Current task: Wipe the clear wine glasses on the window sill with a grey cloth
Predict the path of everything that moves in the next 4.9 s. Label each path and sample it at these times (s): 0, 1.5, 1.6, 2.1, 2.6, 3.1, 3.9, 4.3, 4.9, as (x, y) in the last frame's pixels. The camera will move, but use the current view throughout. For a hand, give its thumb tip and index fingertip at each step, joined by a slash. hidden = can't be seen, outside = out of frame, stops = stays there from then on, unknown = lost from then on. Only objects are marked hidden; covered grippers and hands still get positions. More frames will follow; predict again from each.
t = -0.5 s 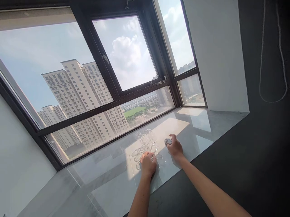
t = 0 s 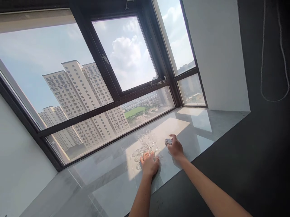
clear wine glass: (152, 153) (112, 158) stops
clear wine glass: (147, 146) (147, 146) (147, 146) (145, 147) (126, 164) (113, 164) stops
left hand: (157, 157)/(154, 153) (123, 164)/(117, 162) (125, 165)/(118, 164) (150, 154)/(148, 148) (136, 176)/(134, 167) (122, 176)/(120, 168) (142, 168)/(138, 162) (151, 151)/(148, 146) (150, 153)/(146, 148)

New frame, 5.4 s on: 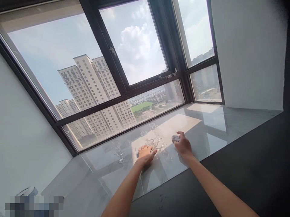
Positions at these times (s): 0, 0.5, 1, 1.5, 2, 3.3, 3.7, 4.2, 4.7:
clear wine glass: (146, 140) (125, 163) (119, 161) (119, 159) (118, 163) stops
clear wine glass: (162, 143) (162, 143) (162, 143) (162, 143) (159, 143) (132, 150) (128, 145) stops
left hand: (156, 150)/(153, 149) (136, 178)/(135, 171) (127, 172)/(126, 168) (125, 171)/(124, 167) (162, 157)/(160, 146) (135, 158)/(134, 153) (135, 153)/(132, 149) (135, 154)/(132, 148) (165, 152)/(163, 144)

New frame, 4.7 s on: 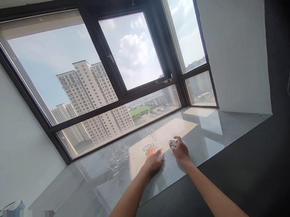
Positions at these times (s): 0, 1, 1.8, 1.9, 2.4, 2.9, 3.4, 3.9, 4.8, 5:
grey cloth: (173, 143) (173, 144) (173, 143) (173, 144) (173, 142) (173, 144) (173, 145) (170, 147) (166, 149) (166, 149)
clear wine glass: (155, 143) (129, 159) (125, 158) stops
clear wine glass: (152, 134) (152, 134) (152, 134) (152, 134) (152, 137) (128, 167) (124, 165) stops
left hand: (163, 157)/(161, 149) (138, 166)/(137, 161) (150, 160)/(149, 155) (156, 155)/(153, 148) (159, 149)/(158, 145) (137, 179)/(136, 170) (128, 174)/(130, 175) (127, 174)/(130, 182) stops
right hand: (175, 145)/(174, 138) (175, 145)/(174, 139) (175, 145)/(174, 139) (175, 145)/(174, 138) (175, 145)/(174, 138) (175, 145)/(174, 139) (174, 146)/(174, 139) (172, 148)/(168, 140) (171, 150)/(166, 141) (171, 150)/(166, 141)

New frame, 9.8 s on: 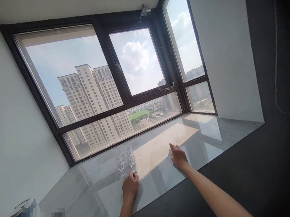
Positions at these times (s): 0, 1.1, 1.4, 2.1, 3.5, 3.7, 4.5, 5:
grey cloth: (170, 152) (170, 152) (170, 152) (170, 152) (159, 153) (163, 149) stops
clear wine glass: (134, 166) (134, 166) (134, 166) hidden (154, 161) (158, 163) (156, 159) (158, 158)
left hand: (135, 175)/(136, 179) (133, 174)/(131, 169) (132, 173)/(129, 168) unknown
right hand: (175, 153)/(170, 145) (175, 153)/(170, 144) (175, 153)/(170, 144) (175, 152)/(170, 144) (161, 155)/(159, 145) (164, 151)/(166, 142) (162, 153)/(162, 144) (162, 151)/(165, 143)

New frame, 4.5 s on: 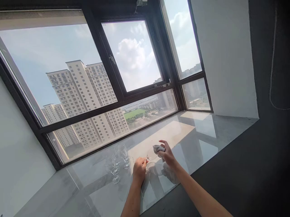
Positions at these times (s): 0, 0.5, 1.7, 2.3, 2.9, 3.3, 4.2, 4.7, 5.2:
grey cloth: (159, 149) (161, 149) (156, 155) (152, 162) (149, 164) (149, 163) (156, 154) (158, 154) (151, 158)
clear wine glass: (127, 164) (127, 164) (127, 164) (123, 162) (122, 161) (122, 161) (127, 159) (134, 153) (142, 160)
clear wine glass: (153, 159) (155, 158) (141, 153) (146, 151) (146, 151) (145, 151) (157, 143) stops
left hand: (146, 160)/(148, 165) (149, 162)/(150, 165) (146, 161)/(146, 164) (129, 161)/(129, 157) (127, 161)/(123, 157) (127, 160)/(121, 158) (130, 161)/(128, 158) (137, 159)/(137, 156) (139, 163)/(144, 159)
right hand: (159, 153)/(159, 142) (159, 150)/(162, 141) (158, 157)/(155, 148) (156, 166)/(149, 156) (154, 168)/(147, 157) (152, 167)/(146, 157) (159, 155)/(157, 145) (160, 155)/(156, 146) (155, 162)/(148, 152)

